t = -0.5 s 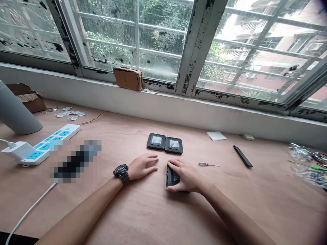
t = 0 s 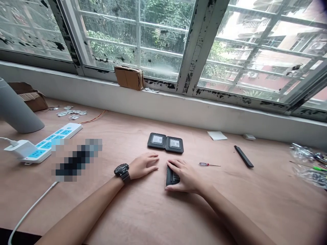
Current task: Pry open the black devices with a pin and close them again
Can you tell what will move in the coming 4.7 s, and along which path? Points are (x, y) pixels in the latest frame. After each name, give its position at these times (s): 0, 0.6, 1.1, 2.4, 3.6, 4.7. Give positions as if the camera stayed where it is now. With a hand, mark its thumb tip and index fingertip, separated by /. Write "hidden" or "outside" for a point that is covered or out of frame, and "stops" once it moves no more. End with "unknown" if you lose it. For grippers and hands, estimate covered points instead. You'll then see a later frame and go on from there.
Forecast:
black device with green circuit board: (172, 180) (172, 180) (179, 178) (182, 184) stops
black device lid with label: (173, 176) (178, 176) (178, 174) (183, 180) stops
small red-handled pin tool: (208, 165) (208, 165) (208, 165) (201, 167) (197, 164) (200, 156)
left hand: (159, 169)/(162, 160) (161, 170)/(165, 165) (169, 192)/(185, 188) (171, 196)/(176, 171) (160, 165)/(160, 161) (162, 169)/(169, 164)
right hand: (167, 194)/(165, 163) (183, 197)/(182, 162) (184, 194)/(182, 166) (208, 164)/(206, 162) (201, 158)/(199, 158) (205, 152)/(207, 152)

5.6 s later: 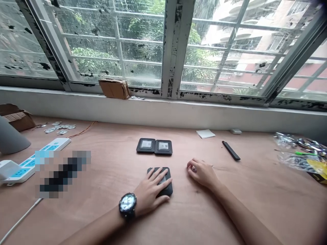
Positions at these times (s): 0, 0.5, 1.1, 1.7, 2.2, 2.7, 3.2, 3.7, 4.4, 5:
black device with green circuit board: (161, 182) (124, 157) (142, 144) (148, 145) stops
black device lid with label: (161, 180) (124, 156) (142, 143) (148, 143) stops
black device with green circuit board: (163, 148) (163, 148) (171, 179) (169, 181) (175, 189) (175, 188) (174, 189) (171, 188) stops
black device lid with label: (163, 146) (163, 146) (171, 176) (169, 178) (175, 185) (176, 185) (174, 185) (171, 185) stops
small red-handled pin tool: (196, 164) (203, 168) (203, 168) (200, 169) (195, 161) (184, 169) (180, 170) (163, 167) (158, 166) (177, 166)
left hand: (169, 199)/(174, 178) (129, 165)/(132, 156) (150, 153)/(153, 146) (164, 191)/(164, 167) (163, 187)/(166, 168) (165, 209)/(170, 173) (165, 210)/(169, 173) (150, 184)/(152, 161) (150, 179)/(152, 165) (159, 200)/(162, 169)
right hand: (191, 168)/(189, 169) (168, 158)/(166, 149) (176, 203)/(171, 184) (197, 171)/(197, 169) (198, 157)/(195, 154) (190, 166)/(187, 165) (185, 165)/(182, 164) (173, 160)/(170, 161) (169, 159)/(162, 154) (184, 162)/(183, 162)

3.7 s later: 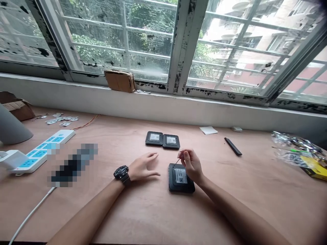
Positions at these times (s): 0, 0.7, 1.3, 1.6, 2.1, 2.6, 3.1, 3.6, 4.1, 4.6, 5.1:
black device with green circuit board: (181, 180) (181, 180) (181, 180) (181, 178) (177, 175) (177, 176) (174, 175) (157, 168) (162, 167) (173, 171) (173, 171)
black device lid with label: (181, 176) (181, 176) (181, 176) (181, 175) (177, 173) (177, 173) (180, 170) (184, 161) (185, 168) stops
small red-handled pin tool: (179, 159) (175, 157) (190, 158) (196, 158) (201, 158) stops
left hand: (160, 176)/(160, 154) (160, 171)/(160, 158) (170, 189)/(171, 162) (179, 196)/(178, 163) (175, 190)/(173, 159) (174, 190)/(171, 153) (173, 188)/(166, 150) (154, 180)/(151, 159) (157, 177)/(157, 161) (148, 184)/(148, 161) (149, 181)/(151, 154)
right hand: (185, 153)/(181, 154) (181, 152)/(173, 147) (192, 156)/(189, 156) (188, 162)/(186, 159) (177, 170)/(184, 164) (171, 170)/(181, 164) (179, 164)/(183, 161) (191, 160)/(189, 162) (197, 168)/(193, 173) (197, 174)/(194, 155) (193, 184)/(190, 156)

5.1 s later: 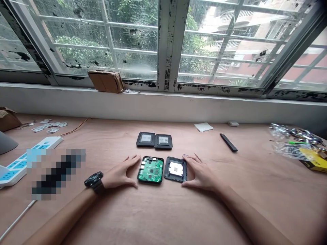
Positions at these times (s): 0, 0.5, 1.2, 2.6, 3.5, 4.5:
black device with green circuit board: (151, 170) (151, 170) (151, 170) (151, 170) (151, 170) (168, 173)
black device lid with label: (176, 169) (196, 166) (159, 172) (161, 171) (167, 171) (168, 170)
left hand: (138, 187)/(141, 157) (152, 190)/(154, 157) (144, 170)/(145, 157) (144, 169)/(146, 159) (146, 170)/(149, 162) (154, 184)/(164, 181)
right hand: (185, 187)/(181, 157) (200, 157)/(193, 143) (154, 187)/(152, 161) (153, 185)/(152, 162) (172, 188)/(170, 156) (175, 179)/(169, 163)

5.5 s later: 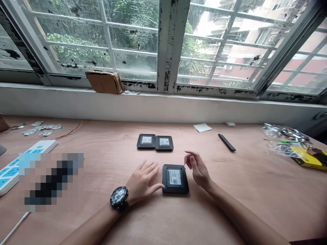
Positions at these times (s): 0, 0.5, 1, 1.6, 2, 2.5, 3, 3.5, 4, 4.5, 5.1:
black device with green circuit board: (175, 180) (175, 180) (175, 180) (175, 180) (170, 181) (153, 174) (123, 149) (140, 141) (151, 141) stops
black device lid with label: (175, 177) (175, 177) (175, 177) (175, 177) (170, 178) (152, 171) (123, 147) (140, 139) (151, 139) stops
black device with green circuit board: (165, 144) (165, 144) (165, 144) (165, 144) (165, 144) (165, 144) (164, 143) (170, 166) (168, 173) (172, 176) (173, 177)
black device lid with label: (165, 142) (165, 142) (165, 142) (165, 142) (165, 142) (165, 142) (164, 142) (170, 163) (168, 170) (172, 173) (173, 175)
small red-handled pin tool: (186, 161) (186, 162) (171, 161) (170, 160) (194, 148) (196, 153) (197, 157) (197, 157) (197, 157) (192, 160) (185, 155)
left hand: (163, 186)/(162, 166) (156, 175)/(157, 168) (154, 173)/(155, 171) (156, 177)/(160, 173) (160, 194)/(168, 182) (154, 186)/(161, 175) (131, 160)/(129, 147) (148, 149)/(151, 143) (160, 149)/(163, 142) (173, 189)/(166, 162) (169, 194)/(168, 163)
right hand: (191, 158)/(185, 153) (186, 157)/(191, 158) (172, 154)/(172, 155) (169, 157)/(172, 158) (191, 150)/(193, 149) (189, 162)/(188, 160) (165, 154)/(163, 143) (175, 183)/(169, 169) (173, 188)/(166, 179) (193, 160)/(190, 160) (193, 148)/(187, 147)

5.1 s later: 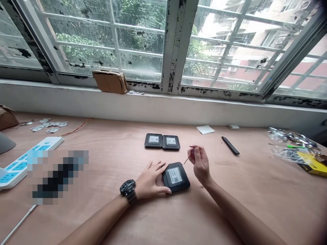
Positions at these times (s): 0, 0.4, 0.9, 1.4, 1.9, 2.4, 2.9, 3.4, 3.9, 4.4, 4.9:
black device with green circuit board: (176, 178) (176, 178) (176, 179) (175, 179) (175, 179) (175, 179) (175, 179) (175, 179) (174, 180) (174, 179) (165, 177)
black device lid with label: (176, 176) (176, 175) (176, 176) (175, 176) (175, 176) (175, 176) (175, 176) (175, 176) (175, 177) (174, 177) (180, 169)
small red-handled pin tool: (189, 157) (184, 157) (184, 158) (172, 161) (164, 161) (189, 153) (204, 163) stops
left hand: (172, 195)/(170, 164) (169, 194)/(169, 164) (171, 200)/(170, 165) (158, 191)/(159, 161) (158, 193)/(160, 163) (164, 199)/(164, 161) (172, 198)/(170, 163) (174, 202)/(168, 161) (171, 197)/(169, 161) (170, 198)/(166, 159) (167, 198)/(159, 161)
right hand: (196, 150)/(190, 149) (188, 154)/(182, 153) (190, 151)/(183, 149) (179, 152)/(175, 153) (171, 153)/(165, 147) (186, 155)/(185, 153) (181, 168)/(180, 164) (176, 167)/(179, 165) (168, 171)/(177, 165) (168, 170)/(179, 167) (179, 162)/(183, 161)

